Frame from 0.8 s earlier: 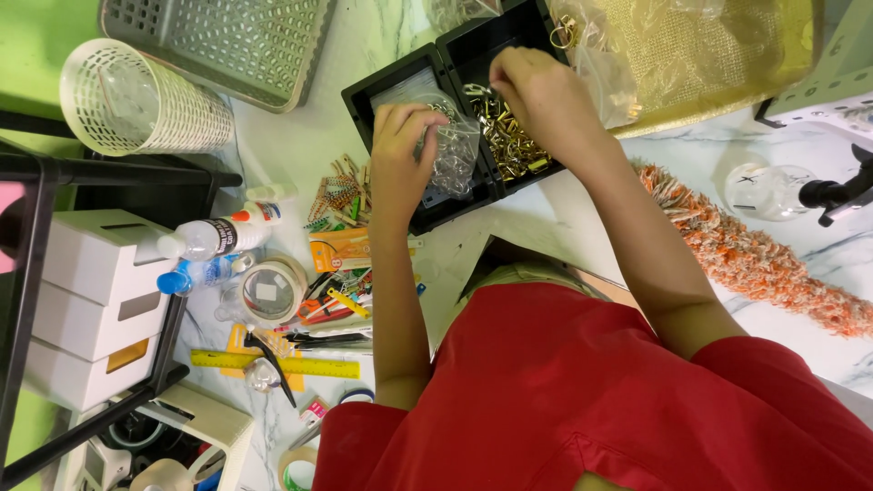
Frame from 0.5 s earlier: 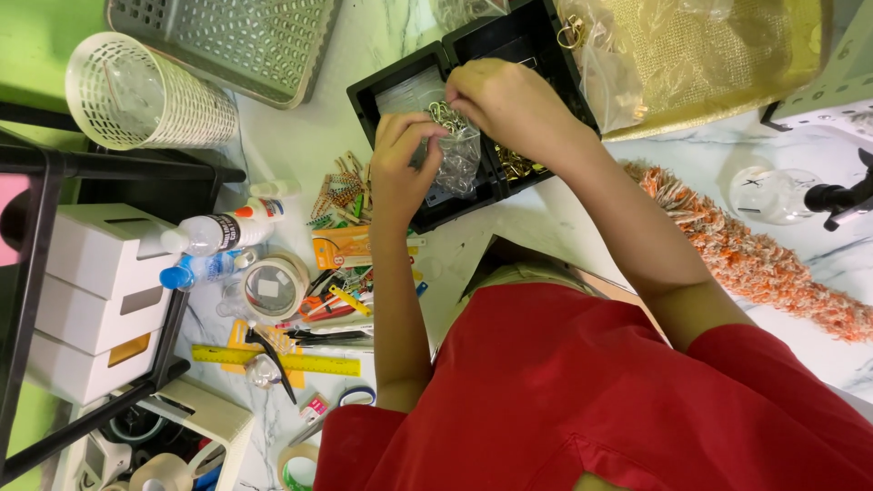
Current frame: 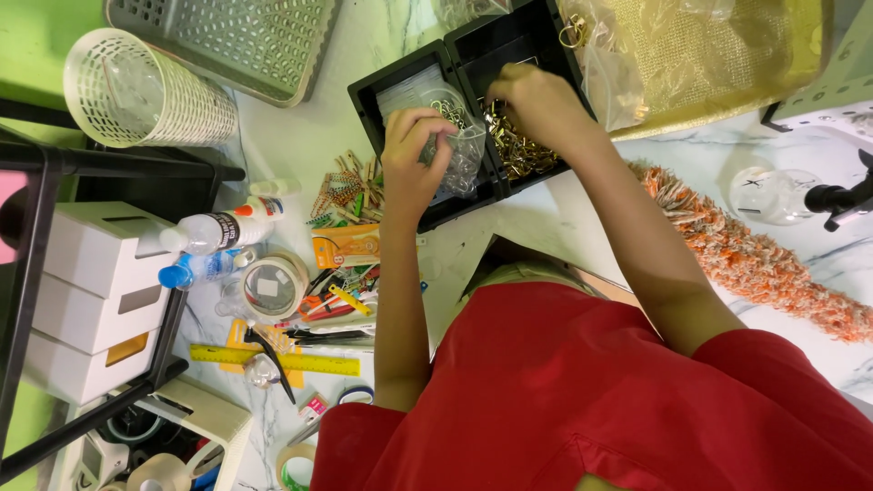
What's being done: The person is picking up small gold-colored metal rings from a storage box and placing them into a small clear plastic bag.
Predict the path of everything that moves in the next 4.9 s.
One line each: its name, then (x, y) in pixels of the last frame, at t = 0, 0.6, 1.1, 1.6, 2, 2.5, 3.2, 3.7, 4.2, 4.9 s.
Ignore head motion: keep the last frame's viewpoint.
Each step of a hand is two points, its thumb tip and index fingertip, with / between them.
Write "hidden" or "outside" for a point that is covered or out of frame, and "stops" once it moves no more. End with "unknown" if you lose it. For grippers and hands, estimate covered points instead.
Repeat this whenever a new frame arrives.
clear bag of silver rings: (457, 143) (458, 150) (445, 140) (432, 130) stops
clear bag of gold rings: (578, 30) (578, 30) (576, 18) (575, 7) (579, 10) (574, 0) (571, 7) stops
clear bag of gold hardware: (615, 90) (615, 90) (615, 90) (615, 90) (615, 90) (615, 90) (595, 73) (608, 91) (615, 93) (620, 84)
small gold metal ring: hidden (493, 87) (525, 51) (565, 18) hidden hidden hidden hidden hidden hidden
left hand: (445, 136)/(448, 129) (453, 134)/(460, 124) (501, 100)/(503, 80) outside (567, 2)/outside (558, 9)/outside (560, 34)/(561, 25) (592, 65)/(575, 46) (596, 77)/(571, 62) (594, 62)/(581, 59)
right hand: (506, 111)/(495, 101) (500, 89)/(502, 76) (536, 50)/(541, 35) (597, 12)/outside (587, 2)/outside outside (581, 100)/(610, 73) (597, 88)/(603, 80) (593, 157)/(597, 34) (590, 142)/(613, 35)

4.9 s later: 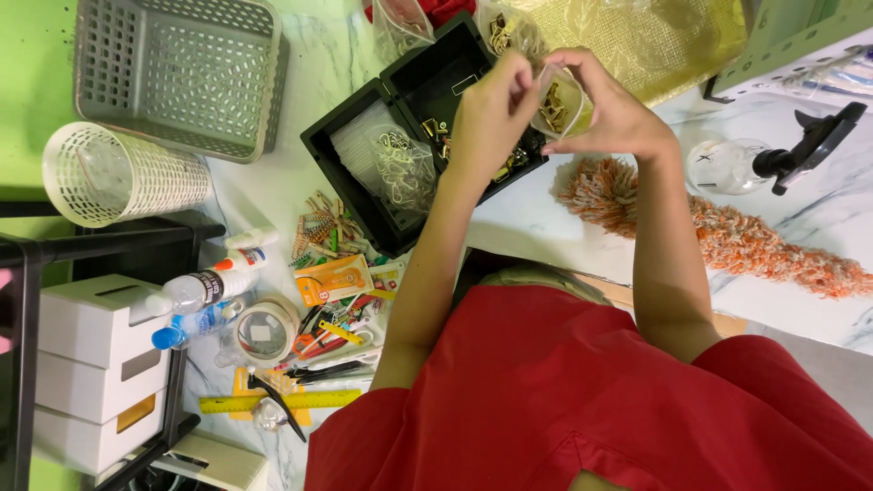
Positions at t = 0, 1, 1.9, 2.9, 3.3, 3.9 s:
left hand: (533, 84)/(520, 84) (553, 100)/(550, 76) (510, 148)/(510, 137) (507, 150)/(512, 142) (497, 148)/(500, 150) (517, 154)/(511, 138)

